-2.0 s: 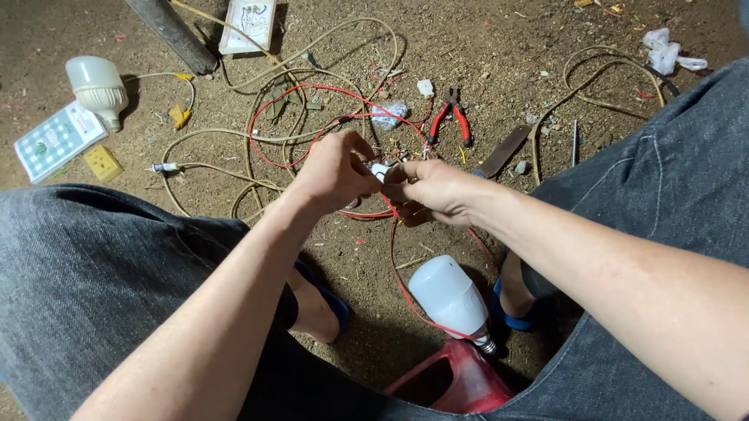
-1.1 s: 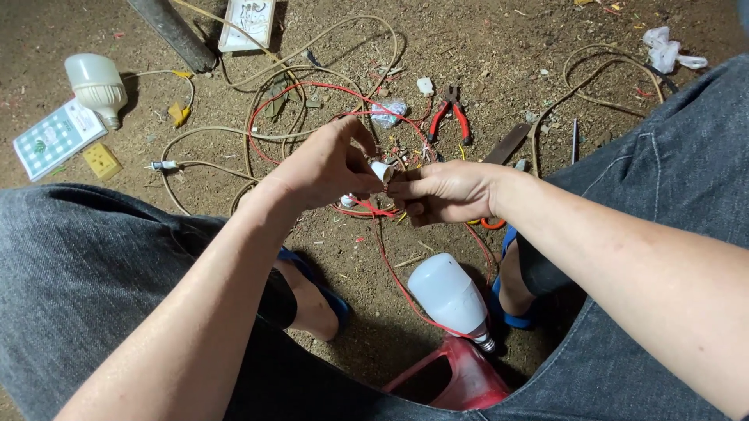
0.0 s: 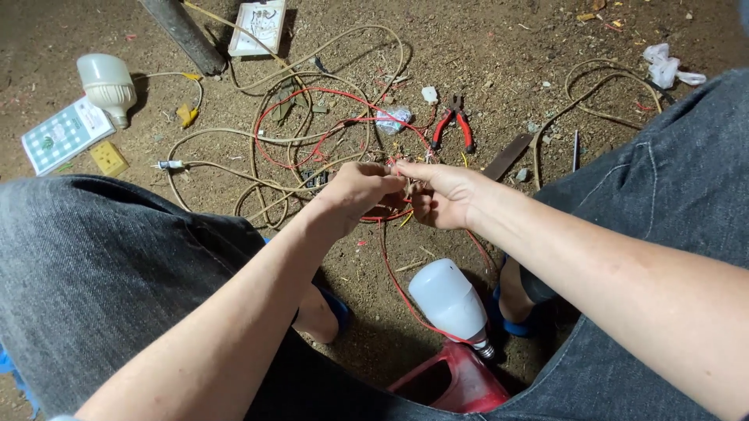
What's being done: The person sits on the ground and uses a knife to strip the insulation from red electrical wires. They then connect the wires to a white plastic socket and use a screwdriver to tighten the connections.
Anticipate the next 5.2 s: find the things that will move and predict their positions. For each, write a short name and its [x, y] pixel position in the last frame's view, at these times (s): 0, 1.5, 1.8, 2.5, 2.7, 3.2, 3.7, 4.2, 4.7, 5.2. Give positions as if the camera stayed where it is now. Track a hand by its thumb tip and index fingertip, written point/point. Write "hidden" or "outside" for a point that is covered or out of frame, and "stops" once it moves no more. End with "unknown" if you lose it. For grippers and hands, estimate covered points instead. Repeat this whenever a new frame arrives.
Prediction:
red electrical wire: [384, 218] [385, 196] [384, 196] [380, 192] [381, 191] [382, 190] [383, 192] [383, 193] [379, 190] [386, 191]
left hand: [400, 182]/[398, 180] [387, 141]/[395, 157] [389, 140]/[398, 152] [376, 131]/[382, 133] [381, 135]/[385, 135] [383, 140]/[386, 140] [386, 145]/[389, 147] [383, 141]/[397, 146] [392, 131]/[397, 131] [398, 134]/[403, 135]
right hand: [392, 160]/[409, 175] [423, 110]/[410, 128] [405, 121]/[409, 132] [400, 118]/[398, 125] [401, 117]/[407, 123] [402, 118]/[411, 123] [422, 99]/[412, 119] [429, 89]/[409, 112] [392, 117]/[396, 118] [401, 126]/[410, 125]

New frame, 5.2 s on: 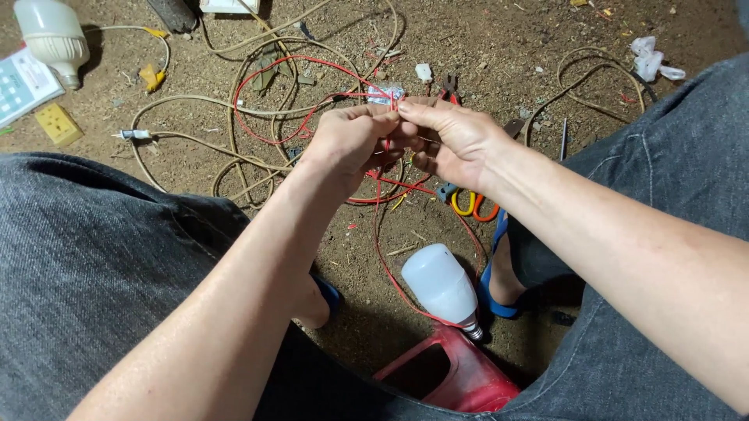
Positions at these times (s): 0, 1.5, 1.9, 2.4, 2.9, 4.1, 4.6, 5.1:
red electrical wire: [379, 175] [390, 186] [396, 186] [397, 188] [393, 186] [382, 185] [351, 97] [444, 131]
left hand: [396, 113]/[400, 115] [396, 134]/[390, 147] [392, 136]/[380, 145] [394, 129]/[389, 138] [392, 124]/[397, 133] [439, 121]/[419, 121] [286, 151]/[284, 165] [260, 144]/[262, 143]
right hand: [400, 105]/[408, 104] [401, 133]/[409, 133] [399, 128]/[404, 133] [403, 117]/[407, 127] [409, 92]/[397, 110] [406, 100]/[398, 95] unknown

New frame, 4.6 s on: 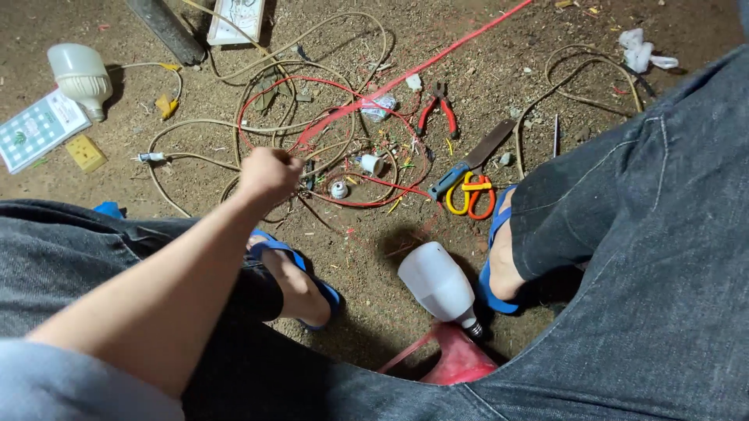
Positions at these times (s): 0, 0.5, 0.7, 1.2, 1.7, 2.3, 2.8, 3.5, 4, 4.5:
white plastic lamp socket: [371, 164] [371, 164] [371, 164] [371, 164] [318, 91] [327, 101] [338, 112] [359, 103] [359, 91] [348, 98]
red electrical wire: [351, 108] [416, 126] [387, 190] [355, 178] [351, 170] [344, 173] [361, 182] [393, 195] stops
left hand: [297, 161]/[296, 174] [272, 154]/[274, 154] [255, 207]/[250, 213] [299, 102]/[302, 109] [289, 113]/[285, 108] [296, 99]/[271, 101] [343, 122]/[325, 119] [355, 110]/[363, 110] [348, 97]/[360, 115] [339, 96]/[364, 113]

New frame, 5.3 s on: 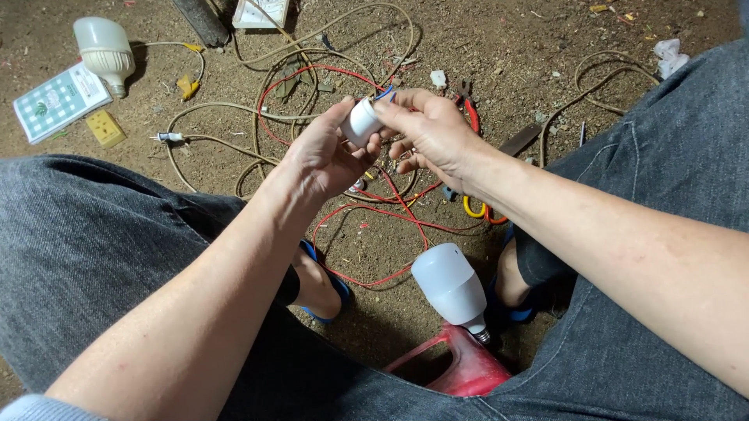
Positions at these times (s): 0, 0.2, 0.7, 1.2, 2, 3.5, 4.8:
white plastic lamp socket: [362, 123] [369, 119] [356, 121] [341, 132] [341, 141] [363, 142] hidden
orange and blue screwdriver: [582, 137] [582, 137] [582, 137] [582, 137] [582, 137] [565, 144] [427, 238]
left hand: [343, 91]/[361, 117] [348, 91]/[369, 118] [337, 96]/[365, 109] [328, 114]/[346, 123] [333, 117]/[331, 132] [361, 120]/[364, 131] [388, 213]/[395, 227]
right hand: [373, 104]/[383, 109] [380, 101]/[389, 116] [375, 121]/[377, 105] [405, 133]/[403, 127] [500, 201]/[498, 205] [588, 161]/[619, 169] [451, 112]/[427, 122]

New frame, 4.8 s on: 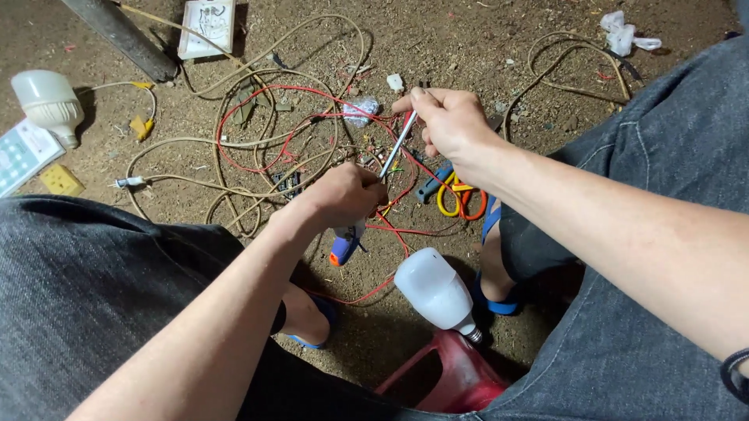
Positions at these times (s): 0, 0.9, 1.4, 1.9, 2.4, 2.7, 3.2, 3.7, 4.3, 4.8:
white plastic lamp socket: hidden [343, 224] [338, 160] [321, 149] [284, 150] [266, 161] [270, 158] [276, 161] stops
orange and blue screwdriver: [374, 189] [385, 227] [353, 152] [375, 107] [369, 122] [355, 145] [346, 165] [347, 161] [348, 162] [361, 181]
left hand: [377, 196]/[385, 208] [390, 203]/[401, 218] [342, 124]/[362, 129] [307, 120]/[329, 131] [261, 131]/[284, 141] [243, 144]/[273, 150] [247, 146]/[275, 144] [251, 151]/[276, 148] [253, 149]/[274, 150] [260, 142]/[262, 154]
right hand: [420, 94]/[400, 106] [443, 27]/[433, 45] [366, 158]/[370, 154] [379, 111]/[383, 99] [385, 109]/[371, 109] [375, 129]/[355, 126] [369, 149]/[350, 150] [371, 144]/[349, 142] [370, 144]/[350, 146] [374, 170]/[365, 201]

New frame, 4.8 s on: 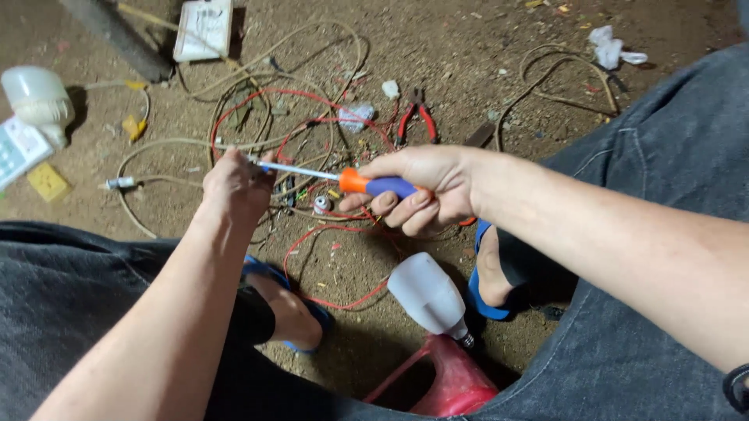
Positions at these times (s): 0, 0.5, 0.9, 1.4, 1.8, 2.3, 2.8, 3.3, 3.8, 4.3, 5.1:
white plastic lamp socket: [252, 167] [264, 177] [262, 182] [257, 164] [259, 166] [249, 165] [251, 160] [256, 161] [251, 165] [256, 177] [261, 184]
orange and blue screwdriver: [348, 180] [347, 194] [347, 198] [341, 184] [341, 185] [348, 193] [354, 203] [347, 212] [344, 198] [337, 203] [347, 187]
left hand: [236, 145]/[239, 159] [257, 153]/[259, 163] [250, 166]/[254, 169] [250, 140]/[240, 148] [255, 144]/[247, 149] [265, 157]/[257, 163] [268, 154]/[257, 159] [275, 155]/[259, 159] [266, 158]/[254, 161] [256, 161]/[248, 166] [262, 166]/[254, 169]
right hand: [357, 176]/[347, 208] [359, 189]/[349, 213] [360, 206]/[361, 204] [353, 179]/[332, 208] [353, 180]/[334, 208] [358, 208]/[360, 202] [358, 208]/[366, 213] [349, 209]/[348, 221] [356, 197]/[366, 208] [356, 210]/[358, 218] [373, 192]/[353, 175]

